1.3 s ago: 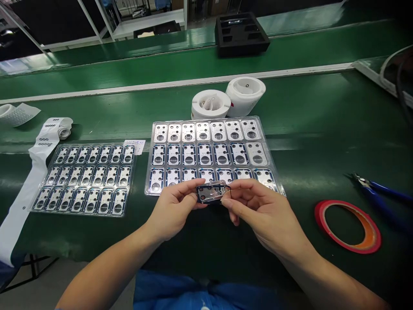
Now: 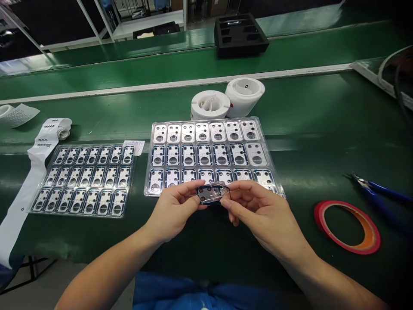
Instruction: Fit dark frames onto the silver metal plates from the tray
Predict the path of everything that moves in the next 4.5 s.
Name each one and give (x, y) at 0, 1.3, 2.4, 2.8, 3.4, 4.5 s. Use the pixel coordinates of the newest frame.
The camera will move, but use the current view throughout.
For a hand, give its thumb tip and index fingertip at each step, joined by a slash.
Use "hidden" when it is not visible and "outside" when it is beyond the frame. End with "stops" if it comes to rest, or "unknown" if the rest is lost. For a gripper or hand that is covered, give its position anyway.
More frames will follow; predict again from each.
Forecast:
silver metal plate with dark frame: (211, 193) (211, 192) (211, 192) (200, 179) (214, 191) (220, 215)
left hand: (205, 197)/(208, 183) (208, 195)/(206, 181) (202, 192)/(205, 182) (187, 191)/(191, 175) (201, 189)/(203, 181) (216, 211)/(227, 207)
right hand: (222, 200)/(225, 192) (221, 201)/(222, 190) (221, 200)/(219, 190) (229, 212)/(221, 187) (237, 193)/(230, 188) (217, 203)/(229, 218)

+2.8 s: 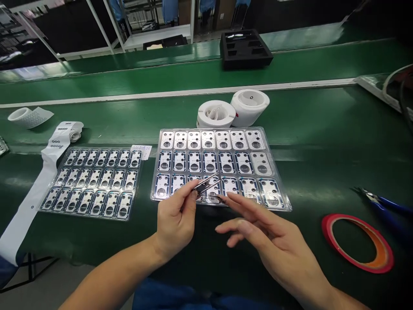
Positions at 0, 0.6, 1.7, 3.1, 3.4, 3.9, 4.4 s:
silver metal plate with dark frame: (206, 185) (221, 198) (226, 223) (221, 200) (222, 207) (224, 219) (224, 245)
left hand: (193, 197)/(198, 181) (208, 196)/(209, 187) (222, 218)/(233, 215) (218, 208)/(214, 219) (218, 211)/(213, 222) (217, 210)/(211, 223) (225, 222)/(217, 235)
right hand: (236, 220)/(228, 194) (244, 201)/(237, 196) (223, 210)/(235, 226) (228, 212)/(238, 234) (229, 210)/(241, 233) (230, 211)/(242, 234) (225, 222)/(236, 242)

